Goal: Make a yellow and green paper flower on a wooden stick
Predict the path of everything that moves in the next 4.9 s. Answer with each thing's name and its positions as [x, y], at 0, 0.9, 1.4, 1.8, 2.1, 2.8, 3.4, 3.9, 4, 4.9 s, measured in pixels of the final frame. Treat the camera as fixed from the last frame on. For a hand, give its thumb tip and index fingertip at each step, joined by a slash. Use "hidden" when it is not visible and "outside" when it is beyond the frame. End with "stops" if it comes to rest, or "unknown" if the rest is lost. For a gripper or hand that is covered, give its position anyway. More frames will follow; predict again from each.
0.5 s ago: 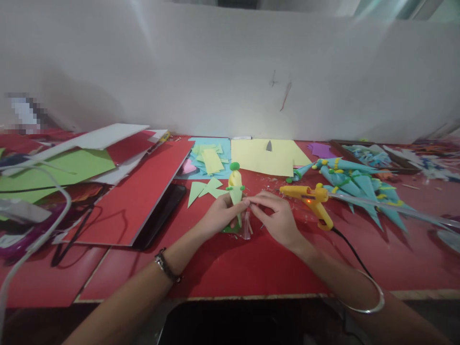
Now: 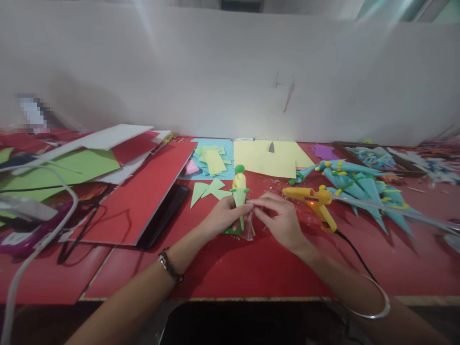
yellow and green paper cone flower: [239, 193] [237, 192] [240, 196] [249, 200] [251, 201] [252, 202] [250, 202] [252, 202] [252, 202] [231, 189]
left hand: [256, 204]/[248, 216] [254, 204]/[250, 212] [258, 205]/[252, 217] [262, 212]/[255, 226] [265, 214]/[257, 227] [267, 215]/[257, 227] [265, 213]/[258, 227] [266, 217]/[258, 229] [266, 217]/[259, 228] [242, 191]/[244, 202]
right hand: [254, 208]/[245, 205] [255, 203]/[252, 205] [261, 199]/[257, 199] [262, 200]/[256, 200] [260, 202]/[252, 199] [263, 198]/[253, 193] [260, 200]/[248, 194] [258, 201]/[251, 199] [258, 200]/[252, 199] [255, 227]/[257, 229]

